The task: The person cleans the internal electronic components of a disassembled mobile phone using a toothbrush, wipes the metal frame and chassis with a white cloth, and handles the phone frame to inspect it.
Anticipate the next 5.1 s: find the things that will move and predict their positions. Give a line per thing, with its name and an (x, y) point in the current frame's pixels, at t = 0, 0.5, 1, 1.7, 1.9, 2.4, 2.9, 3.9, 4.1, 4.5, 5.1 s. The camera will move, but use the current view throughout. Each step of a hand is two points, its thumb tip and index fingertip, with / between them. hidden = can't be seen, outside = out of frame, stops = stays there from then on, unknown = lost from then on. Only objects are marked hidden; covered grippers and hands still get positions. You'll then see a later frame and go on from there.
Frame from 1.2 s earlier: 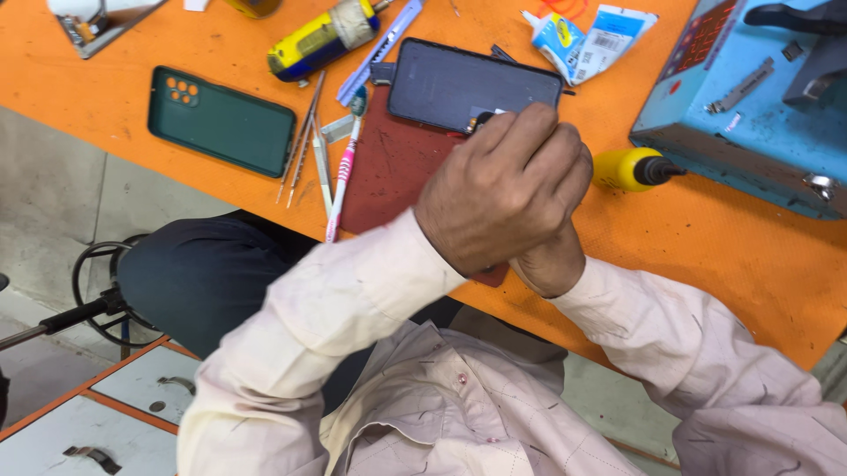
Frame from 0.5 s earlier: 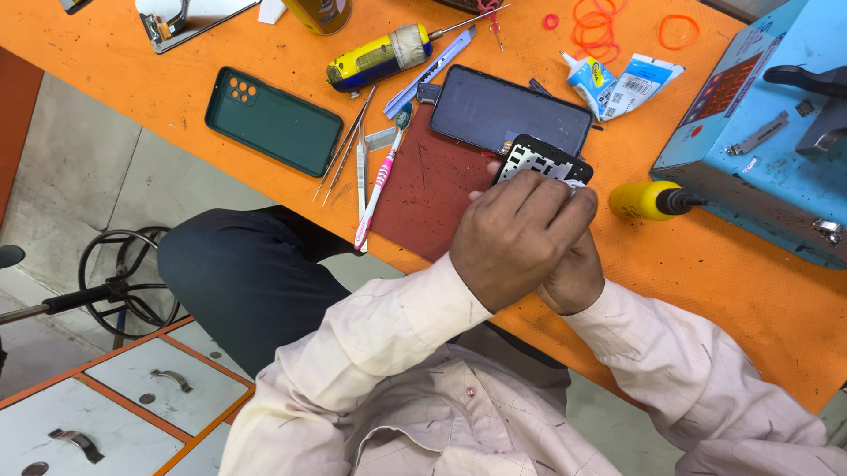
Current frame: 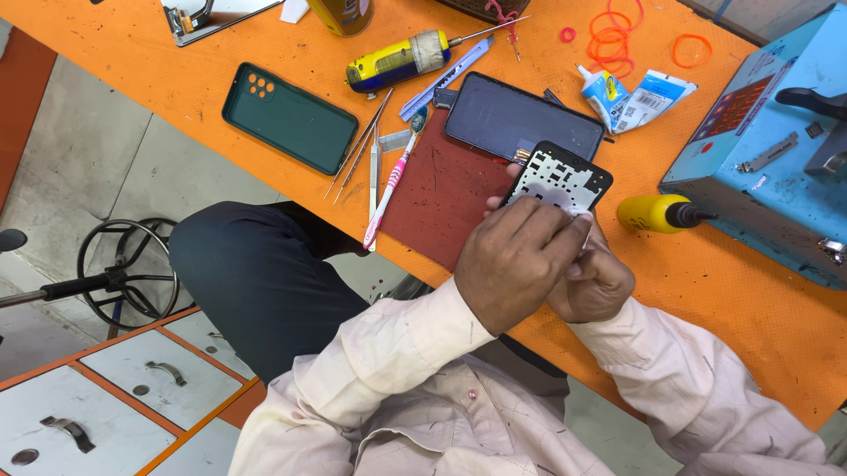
black phone frame with silver metal plate: (551, 196) (544, 207) (546, 200) (543, 212) (544, 213) (555, 215) (554, 213) (554, 217) (555, 213) stops
small white cloth: (584, 219) (539, 268) (586, 223) (532, 281) (523, 287) (477, 260) (485, 240) (486, 246) (472, 267) (479, 263) (513, 283)
left hand: (566, 244)/(582, 217) (530, 287)/(542, 264) (569, 241)/(576, 214) (521, 297)/(531, 275) (511, 306)/(521, 281) (462, 278)/(472, 255) (482, 262)/(485, 239) (480, 251)/(483, 239) (459, 275)/(469, 261) (479, 291)/(485, 269) (504, 305)/(511, 290)
right hand: (565, 264)/(529, 171) (601, 219)/(542, 159) (613, 222)/(537, 169) (613, 225)/(542, 167) (608, 218)/(546, 171) (599, 203)/(543, 182) (597, 205)/(542, 182) (567, 213)/(551, 172) (568, 212)/(551, 174) (572, 209)/(546, 183) (573, 215)/(545, 193)

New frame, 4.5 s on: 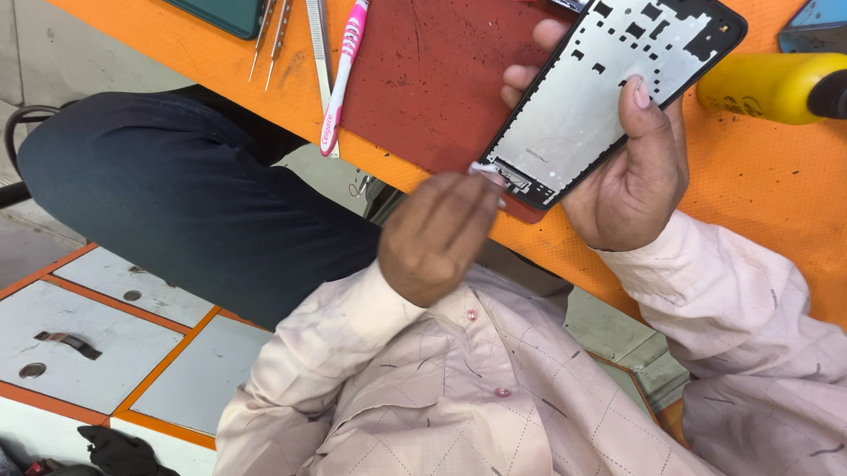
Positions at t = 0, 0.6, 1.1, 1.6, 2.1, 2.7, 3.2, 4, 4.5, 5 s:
black phone frame with silver metal plate: (606, 90) (608, 86) (622, 89) (624, 90) (616, 94) (615, 113) (582, 100) (596, 64) (591, 68) (608, 37)
small white cloth: (484, 172) (532, 199) (479, 164) (478, 159) (395, 37) (393, 58) (410, 76) (439, 126) (457, 149) (517, 148)
left hand: (484, 209)/(492, 180) (516, 226)/(527, 207) (466, 197)/(485, 168) (480, 205)/(492, 174) (339, 88)/(339, 20) (358, 113)/(357, 63) (423, 148)/(441, 112) (449, 192)/(463, 169) (462, 208)/(478, 186) (515, 196)/(540, 159)
right hand: (643, 84)/(597, 38) (643, 94)/(597, 56) (657, 95)/(597, 62) (655, 114)/(607, 60) (752, 132)/(623, 65) (751, 122)/(624, 48) (715, 86)/(585, 39) (647, 26)/(587, 21) (728, 65)/(603, 8) outside

